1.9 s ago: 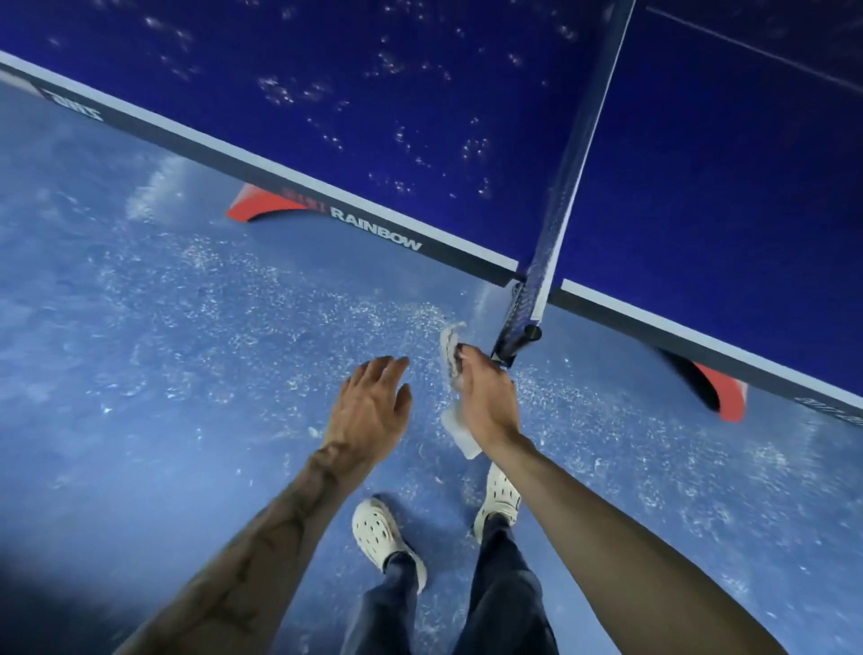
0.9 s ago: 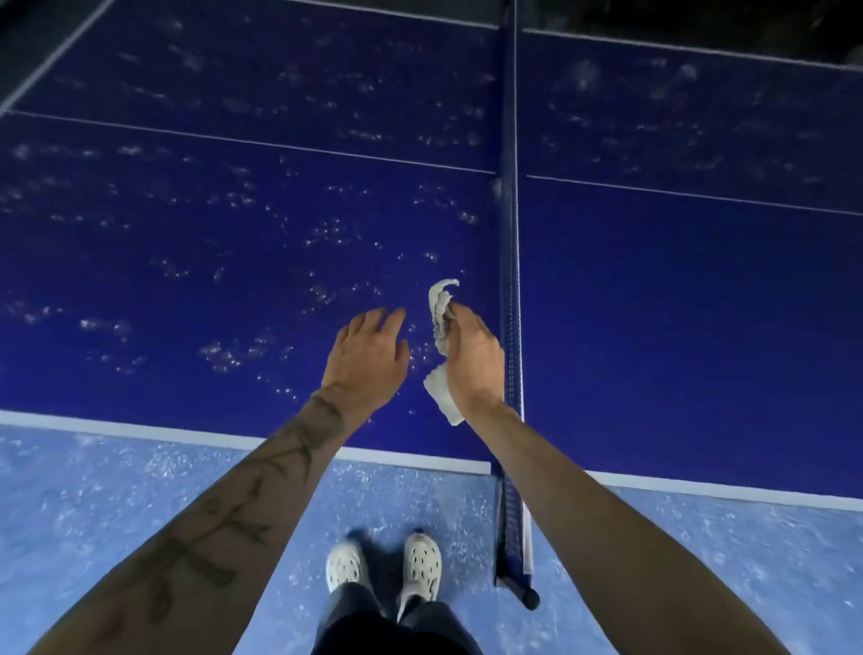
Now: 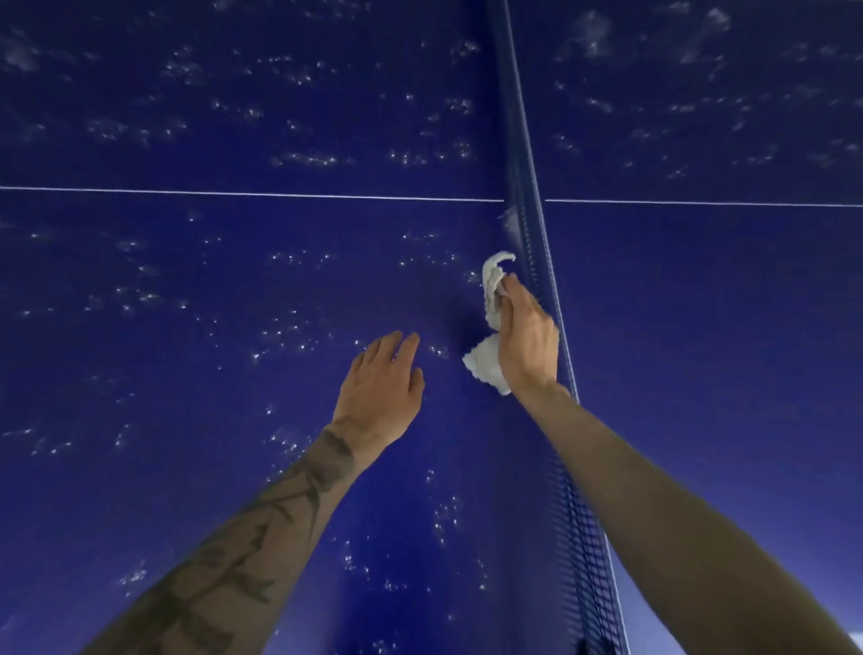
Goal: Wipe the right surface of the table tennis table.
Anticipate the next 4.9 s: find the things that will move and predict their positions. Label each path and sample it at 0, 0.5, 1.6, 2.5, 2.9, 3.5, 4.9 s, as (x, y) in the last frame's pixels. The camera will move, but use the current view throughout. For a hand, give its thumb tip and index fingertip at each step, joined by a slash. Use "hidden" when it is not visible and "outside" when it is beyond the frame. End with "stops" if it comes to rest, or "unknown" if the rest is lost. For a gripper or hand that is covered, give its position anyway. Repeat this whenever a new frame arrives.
white cleaning cloth: (495, 325) (489, 270) (481, 261) (494, 257) (480, 278) (493, 269) (500, 319)
left hand: (414, 363)/(408, 326) (412, 313)/(404, 283) (408, 300)/(400, 273) (406, 301)/(398, 273) (406, 301)/(398, 273) (404, 301)/(391, 271) (380, 349)/(366, 318)
right hand: (511, 306)/(506, 286) (481, 262)/(489, 239) (461, 242)/(480, 215) (471, 240)/(483, 212) (452, 265)/(468, 230) (471, 249)/(493, 224) (476, 298)/(500, 271)

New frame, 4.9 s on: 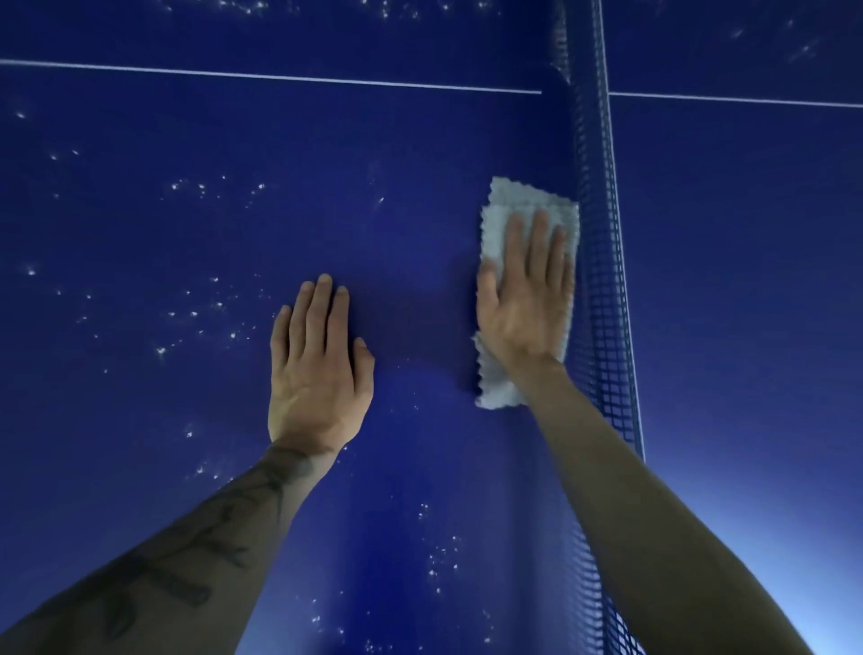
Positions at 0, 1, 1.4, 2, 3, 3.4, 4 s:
white cleaning cloth: (526, 290) (489, 351) (512, 381) (463, 436) (467, 454) (535, 476) (466, 542)
left hand: (350, 338)/(328, 290) (350, 336)/(330, 291) (333, 404)/(313, 352) (352, 451)/(332, 398) (349, 453)/(333, 399) (351, 452)/(335, 402) (326, 563)/(305, 503)
right hand: (494, 259)/(530, 215) (456, 319)/(492, 271) (478, 346)/(515, 298) (428, 407)/(449, 350) (433, 425)/(459, 369) (501, 442)/(539, 393) (428, 515)/(455, 453)

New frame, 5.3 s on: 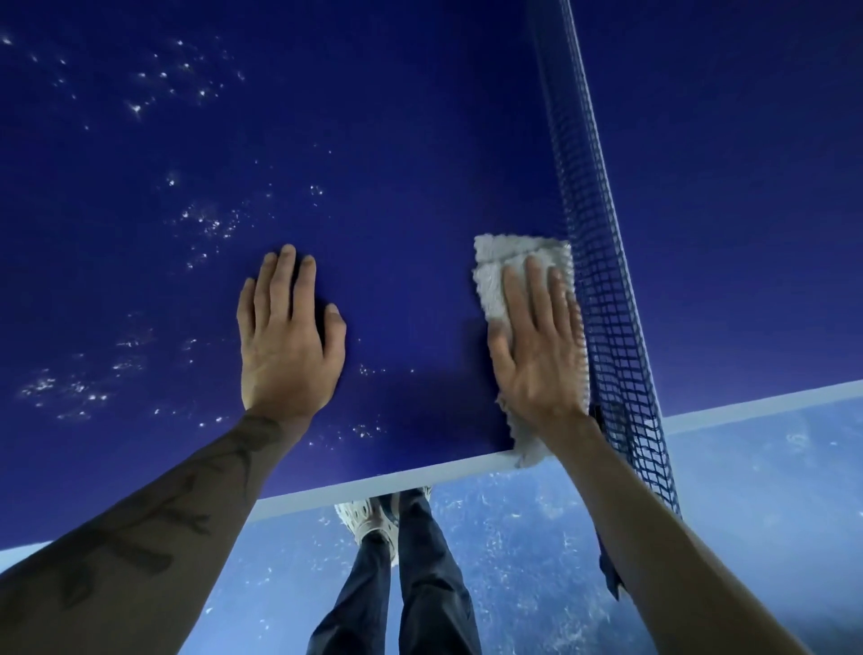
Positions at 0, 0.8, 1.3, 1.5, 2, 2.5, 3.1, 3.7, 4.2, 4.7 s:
white cleaning cloth: (534, 343) (458, 406) (456, 391) (523, 370) (416, 387) (353, 392) (302, 341) (218, 341) (233, 295) (255, 243)
left hand: (321, 302)/(295, 259) (292, 359)/(271, 313) (293, 358)/(272, 311) (290, 357)/(270, 312) (166, 340)/(146, 293) (104, 327)/(85, 280) (107, 326)/(84, 276) (106, 326)/(87, 276) stops
right hand: (501, 317)/(523, 264) (425, 394)/(433, 335) (420, 384)/(431, 324) (492, 349)/(519, 299) (383, 362)/(416, 311) (321, 361)/(354, 308) (267, 308)/(305, 255) (180, 316)/(201, 255) (192, 267)/(218, 208) (213, 218)/(239, 160)

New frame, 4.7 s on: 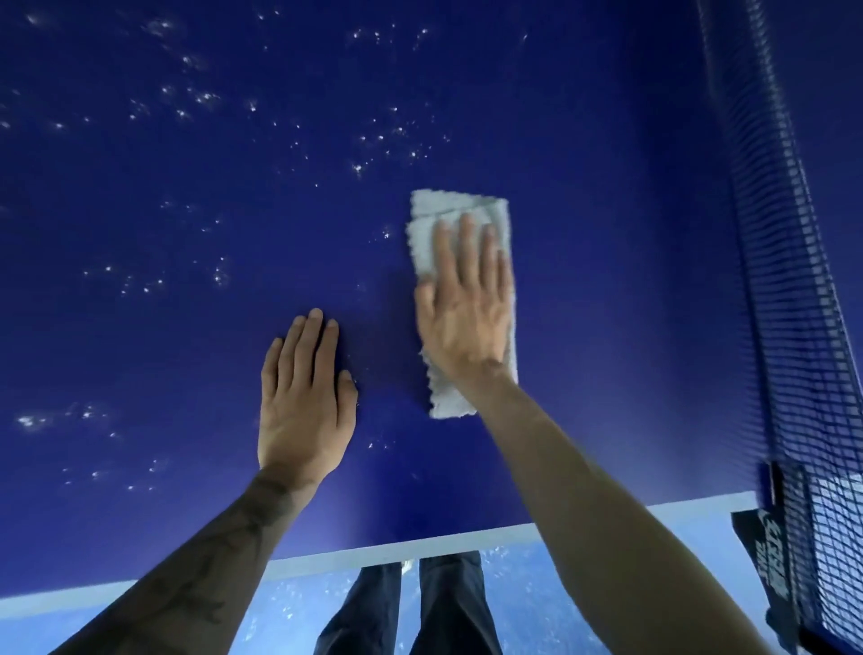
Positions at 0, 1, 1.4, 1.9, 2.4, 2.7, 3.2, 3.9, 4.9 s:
white cleaning cloth: (464, 298) (477, 221) (526, 218) (525, 178) (523, 156) (440, 200) (445, 185) (509, 91) (459, 69)
left hand: (335, 369)/(318, 323) (321, 211)/(300, 177) (320, 212)/(300, 177) (320, 214)/(296, 175) (320, 214)/(296, 174) (322, 213)/(298, 174) (322, 190)/(299, 147) (316, 170)/(294, 129) (315, 171)/(293, 129)
right hand: (433, 276)/(455, 223) (446, 193)/(471, 147) (499, 187)/(526, 145) (498, 147)/(526, 106) (493, 126)/(517, 83) (408, 186)/(407, 136) (411, 169)/(411, 118) (478, 64)/(496, 20) (426, 41)/outside

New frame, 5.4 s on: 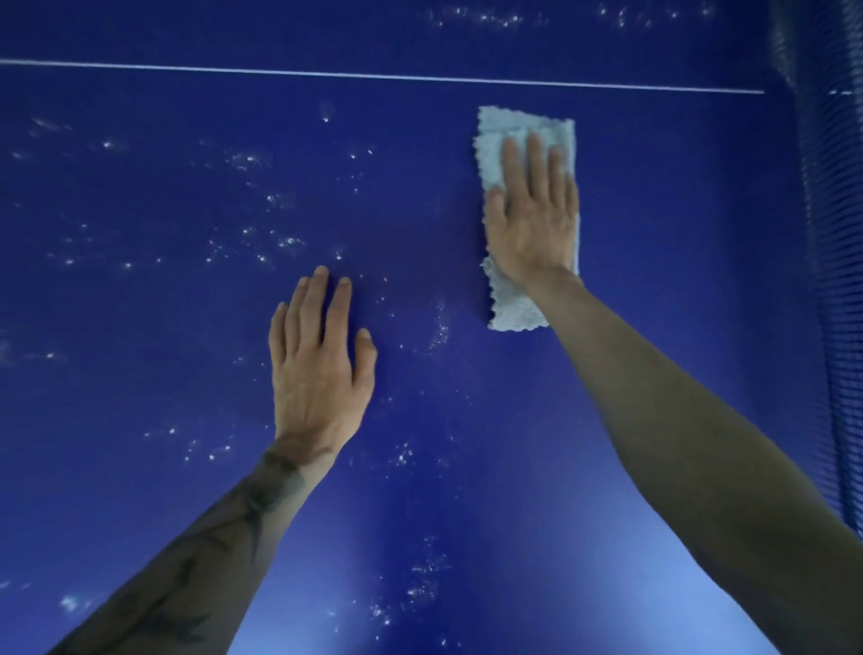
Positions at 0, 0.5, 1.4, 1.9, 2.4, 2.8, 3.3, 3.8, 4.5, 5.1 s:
white cleaning cloth: (529, 216) (435, 214) (401, 281) (393, 310) (398, 319) (407, 302) (409, 324) (405, 352) (458, 423) (496, 420)
left hand: (353, 326)/(330, 280) (299, 320)/(275, 275) (300, 320)/(274, 274) (301, 321)/(274, 274) (301, 323)/(275, 273) (299, 322)/(276, 275) (294, 323)/(276, 275) (293, 322)/(279, 278) (284, 435)/(267, 385) (283, 435)/(266, 384)
right hand: (498, 188)/(516, 140) (401, 190)/(406, 136) (367, 273)/(360, 216) (356, 300)/(352, 241) (361, 311)/(355, 251) (373, 285)/(382, 226) (373, 306)/(386, 245) (370, 333)/(384, 273) (428, 403)/(431, 344) (466, 391)/(485, 335)

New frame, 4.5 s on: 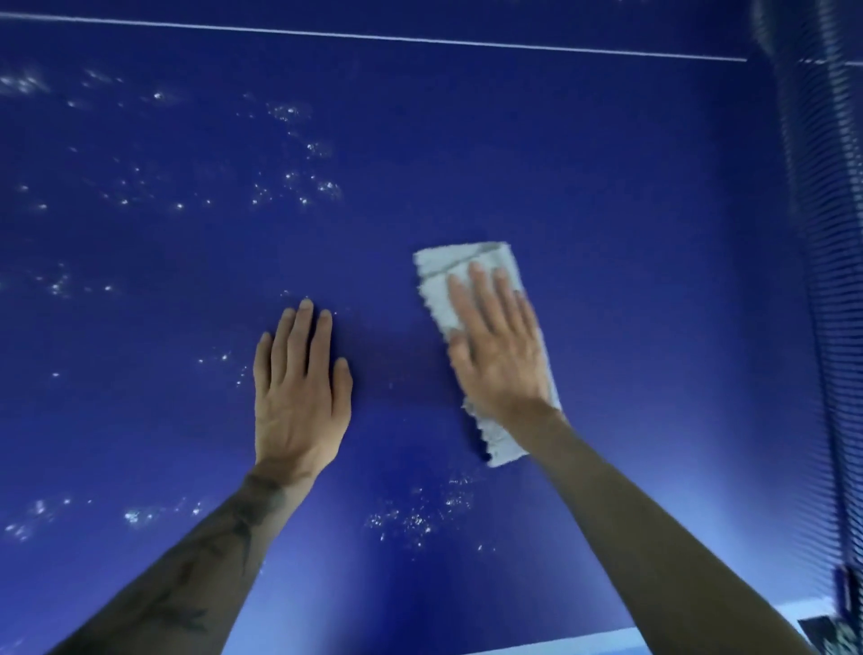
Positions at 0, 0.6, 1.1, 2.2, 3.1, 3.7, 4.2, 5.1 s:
white cleaning cloth: (488, 346) (522, 342) (509, 351) (509, 393) (516, 461) (524, 462) (530, 488) (531, 589)
left hand: (331, 357)/(311, 314) (328, 359)/(310, 314) (330, 359)/(311, 314) (319, 454)/(290, 410) (319, 471)/(291, 425) (320, 471)/(291, 427) (321, 474)/(296, 428) (319, 541)/(295, 488)
right hand: (461, 328)/(461, 275) (496, 316)/(511, 266) (481, 324)/(496, 274) (479, 369)/(497, 314) (487, 441)/(493, 386) (497, 436)/(515, 382) (504, 463)/(526, 409) (501, 573)/(508, 513)

